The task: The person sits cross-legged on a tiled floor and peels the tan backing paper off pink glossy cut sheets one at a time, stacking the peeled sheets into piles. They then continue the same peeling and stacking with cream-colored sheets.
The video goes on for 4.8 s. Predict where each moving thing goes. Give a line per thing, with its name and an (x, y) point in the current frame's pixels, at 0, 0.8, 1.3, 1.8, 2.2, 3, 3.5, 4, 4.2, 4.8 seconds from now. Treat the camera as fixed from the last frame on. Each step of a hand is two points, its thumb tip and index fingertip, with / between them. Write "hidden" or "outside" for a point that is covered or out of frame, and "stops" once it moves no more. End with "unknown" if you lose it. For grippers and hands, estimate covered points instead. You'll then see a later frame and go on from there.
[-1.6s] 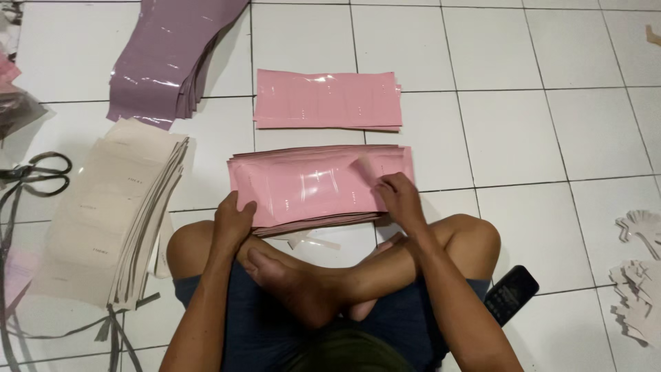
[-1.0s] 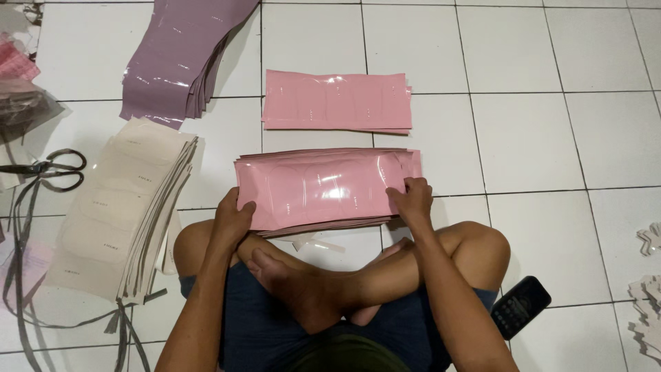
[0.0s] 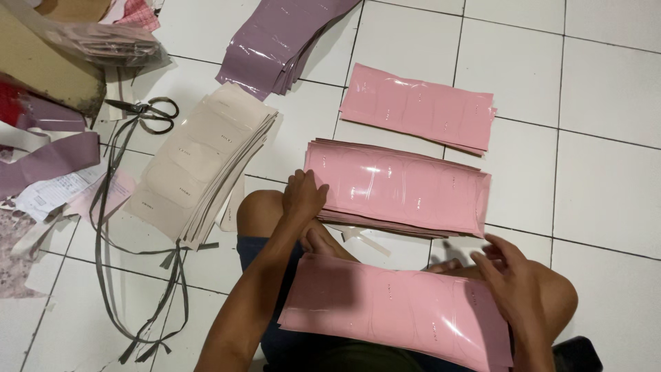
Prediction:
pink glossy sheet: (398, 188) (391, 194) (386, 197) (368, 225) (383, 224) (367, 289) stops
left hand: (327, 185)/(313, 175) (332, 199)/(332, 194) (319, 194)/(318, 192) (286, 235)/(292, 217) (295, 211)/(307, 199) (327, 186)/(324, 165) (328, 191)/(317, 156) (326, 192)/(315, 161) (327, 191)/(312, 151) (321, 177)/(321, 177)
right hand: (476, 260)/(488, 239) (439, 210)/(455, 212) (458, 207)/(459, 207) (455, 241)/(454, 234) (474, 247)/(480, 241) (420, 220)/(424, 203) (378, 206)/(381, 172) (378, 205)/(378, 171) (379, 204)/(378, 172) (377, 205)/(385, 167)

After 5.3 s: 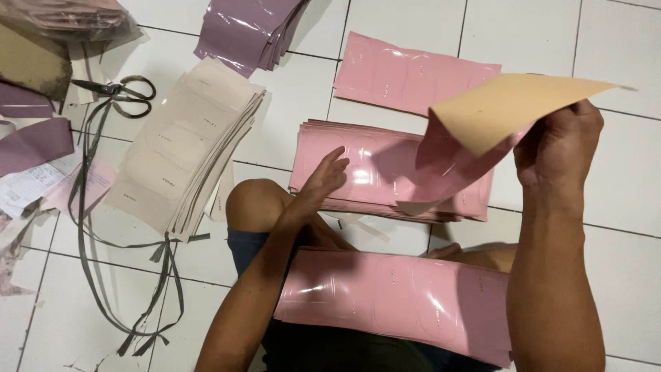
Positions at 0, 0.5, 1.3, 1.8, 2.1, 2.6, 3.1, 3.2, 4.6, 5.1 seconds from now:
pink glossy sheet: (475, 134) (486, 157) (421, 171) (419, 293) (405, 304) (405, 304) (405, 304) (405, 304) (414, 271) (399, 181)
pink glossy sheet: (377, 165) (377, 165) (377, 165) (377, 165) (377, 165) (377, 165) (402, 176) (401, 176) (395, 173) hidden
left hand: (346, 171)/(345, 144) (398, 208)/(392, 153) (341, 178)/(343, 169) (292, 289)/(300, 266) (306, 201)/(299, 189) (329, 184)/(303, 163) (323, 181)/(304, 169) (322, 181)/(305, 172) (319, 218)/(317, 223) (322, 155)/(316, 144)
right hand: (541, 97)/(537, 84) (573, 129)/(554, 117) (509, 187)/(511, 174) (536, 334)/(529, 339) (557, 294)/(565, 300) (428, 254)/(435, 241) (408, 245)/(416, 230) (407, 239)/(415, 226) (534, 298)/(525, 297) (476, 185)/(475, 187)

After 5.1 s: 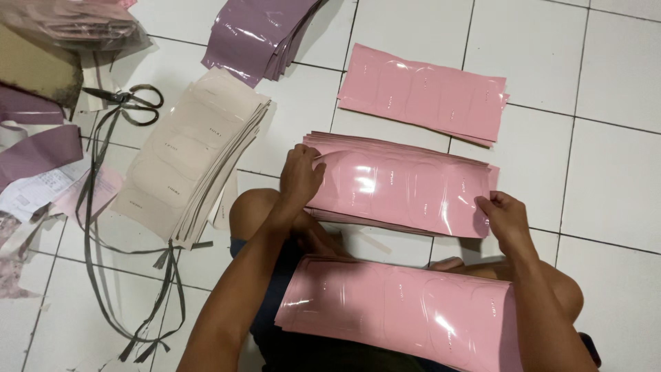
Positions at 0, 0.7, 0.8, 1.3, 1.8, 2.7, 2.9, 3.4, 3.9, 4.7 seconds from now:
pink glossy sheet: (401, 191) (397, 190) (397, 190) (398, 188) (421, 89) (435, 94) (457, 97) (427, 100) (435, 76) (423, 84)
left hand: (325, 164)/(319, 152) (326, 167)/(322, 157) (333, 168)/(329, 161) (326, 172)/(322, 180) (347, 110)/(337, 96) (379, 97)/(376, 97) (399, 117)/(400, 115) (363, 101)/(352, 97) (364, 63)/(354, 61) (321, 184)/(296, 153)
right hand: (478, 196)/(477, 198) (471, 202)/(486, 191) (469, 200)/(490, 177) (366, 177)/(368, 142) (447, 118)/(462, 108) (496, 114)/(494, 121) (520, 111)/(514, 118) (486, 126)/(490, 132) (496, 98)/(502, 101) (424, 186)/(419, 175)

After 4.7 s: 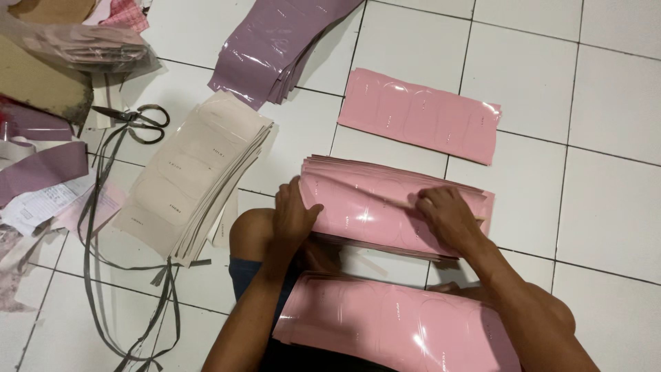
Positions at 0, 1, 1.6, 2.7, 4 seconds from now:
pink glossy sheet: (390, 209) (384, 211) (390, 212) (439, 124) (418, 119)
left hand: (319, 207)/(296, 176) (323, 201)/(319, 194) (321, 203)/(325, 196) (365, 87)/(360, 84) (331, 222)/(326, 204)
right hand: (419, 213)/(415, 202) (434, 204)/(432, 196) (363, 188)/(372, 202) (546, 118)/(551, 108) (442, 298)/(450, 276)

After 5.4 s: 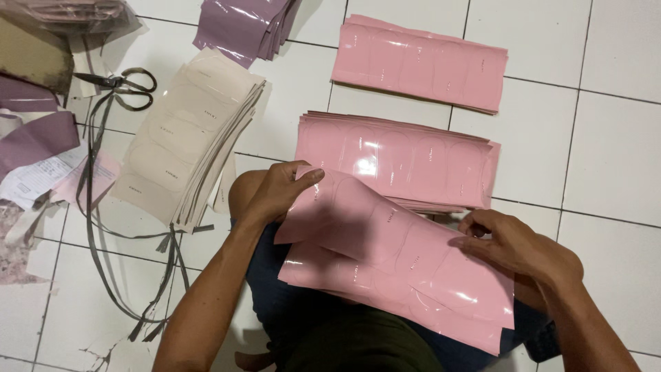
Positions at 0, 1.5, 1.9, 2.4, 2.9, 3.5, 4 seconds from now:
pink glossy sheet: (398, 243) (377, 174) (375, 176) (380, 152) (437, 59) (421, 65) (421, 65)
pink glossy sheet: (362, 289) (362, 289) (362, 289) (362, 289) (362, 289) (392, 271) (399, 248)
left hand: (321, 179)/(317, 187) (310, 154)/(309, 155) (298, 166)/(307, 159) (303, 115)/(308, 105) (325, 30)/(318, 21) (323, 220)/(320, 210) (316, 196)/(316, 190)
right hand: (459, 242)/(472, 246) (452, 176)/(468, 165) (447, 171)/(475, 152) (457, 172)/(462, 162) (544, 68)/(553, 64) (447, 250)/(457, 251) (465, 249)/(471, 250)

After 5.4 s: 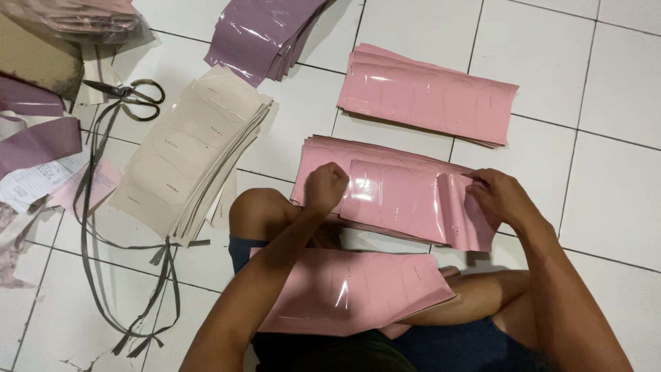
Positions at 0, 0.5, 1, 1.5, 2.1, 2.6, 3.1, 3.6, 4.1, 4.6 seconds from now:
pink glossy sheet: (346, 292) (346, 292) (346, 292) (346, 292) (346, 292) (346, 292) (346, 292) (344, 290) (338, 299) (387, 196)
pink glossy sheet: (413, 202) (417, 202) (398, 194) (390, 196) (383, 197) (375, 196) (449, 94) (428, 100) stops
left hand: (345, 171)/(342, 172) (353, 181)/(348, 179) (335, 178)/(342, 152) (333, 170)/(335, 159) (311, 183)/(319, 178) (301, 167)/(306, 160) (351, 58)/(340, 54) (270, 195)/(265, 180) (272, 272)/(264, 233) (318, 173)/(301, 162)
right hand: (470, 186)/(469, 176) (467, 187)/(469, 177) (463, 181)/(466, 172) (491, 212)/(499, 199) (470, 211)/(483, 199) (480, 210)/(475, 202) (554, 104)/(553, 106) (423, 255)/(440, 261) (419, 273)/(434, 266) (459, 203)/(470, 210)

